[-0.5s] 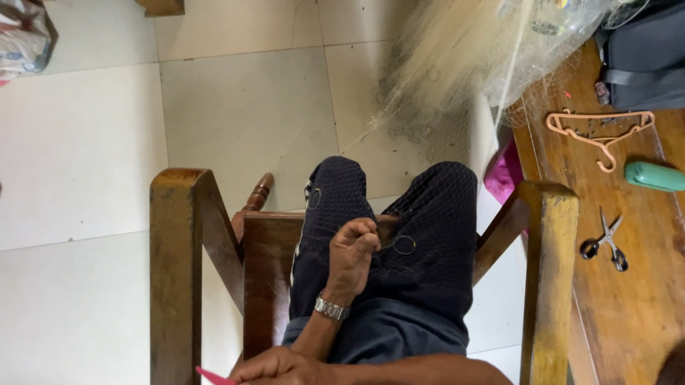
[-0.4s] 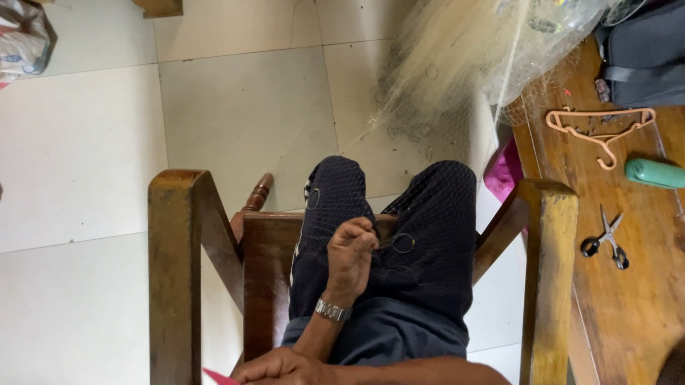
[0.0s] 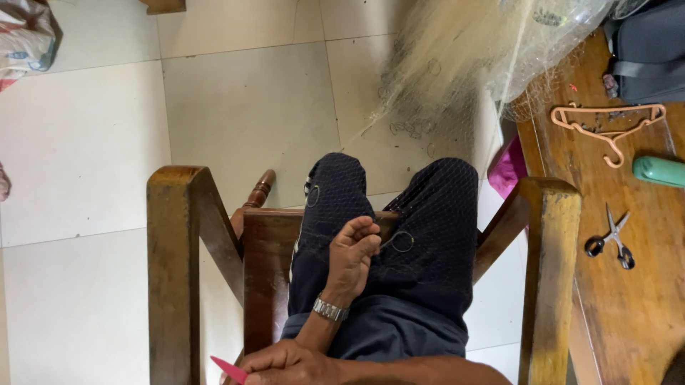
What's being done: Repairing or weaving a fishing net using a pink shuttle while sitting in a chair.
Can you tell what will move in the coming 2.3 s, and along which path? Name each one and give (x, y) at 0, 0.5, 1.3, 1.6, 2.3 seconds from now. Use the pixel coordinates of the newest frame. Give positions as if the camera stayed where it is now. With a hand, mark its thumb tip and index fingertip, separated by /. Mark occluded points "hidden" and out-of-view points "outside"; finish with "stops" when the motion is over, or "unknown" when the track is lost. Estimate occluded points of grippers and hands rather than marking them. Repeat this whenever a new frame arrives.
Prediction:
pink netting shuttle: (240, 376) (244, 355) (373, 202) (364, 208) (352, 218)
left hand: (378, 237)/(370, 221) (366, 222)/(371, 216) (369, 216)/(369, 216) (374, 218)/(373, 220) (367, 218)/(365, 218)
right hand: (249, 379)/outside (242, 359)/(228, 372) (377, 210)/(390, 205) (372, 213)/(384, 210) (362, 209)/(368, 207)

